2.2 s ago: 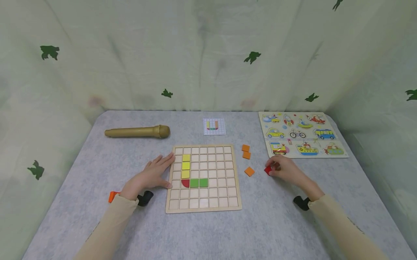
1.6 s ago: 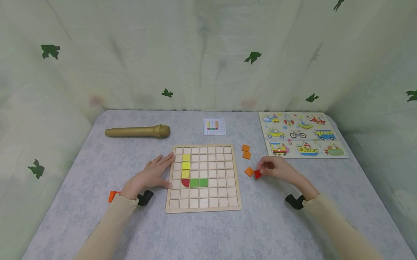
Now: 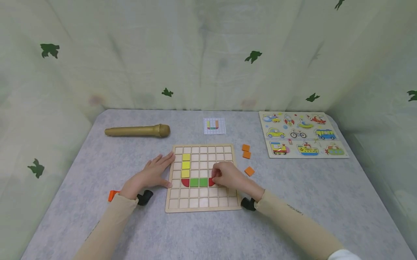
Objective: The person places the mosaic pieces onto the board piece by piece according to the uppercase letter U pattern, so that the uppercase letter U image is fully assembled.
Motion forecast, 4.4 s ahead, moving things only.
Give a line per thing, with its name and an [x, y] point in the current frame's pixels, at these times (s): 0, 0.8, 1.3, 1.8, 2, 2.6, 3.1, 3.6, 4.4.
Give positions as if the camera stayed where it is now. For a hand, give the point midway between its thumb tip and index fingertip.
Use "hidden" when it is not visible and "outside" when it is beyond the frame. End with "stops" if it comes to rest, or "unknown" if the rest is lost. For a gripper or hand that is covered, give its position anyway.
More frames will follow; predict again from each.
orange square tile: [250, 171] [250, 171] [249, 171] [249, 172] [248, 172] [224, 172] [212, 173] stops
right hand: [208, 179] [246, 166] [245, 170] [242, 172] [241, 171] [218, 168] [206, 170] [206, 169] [243, 153]

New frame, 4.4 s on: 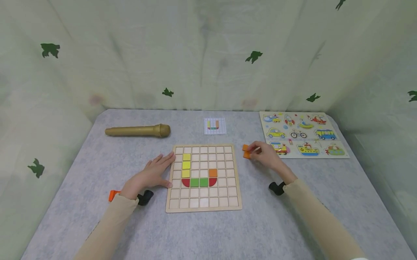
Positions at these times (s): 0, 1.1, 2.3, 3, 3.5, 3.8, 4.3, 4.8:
orange square tile: [247, 155] [230, 158] [212, 165] stops
orange square tile: [246, 147] [246, 147] [246, 147] [246, 147] [246, 148] [246, 148] [236, 148] [213, 156]
right hand: [243, 153] [224, 159] [207, 163] [240, 146] [241, 148] [239, 149] [228, 150] [207, 156]

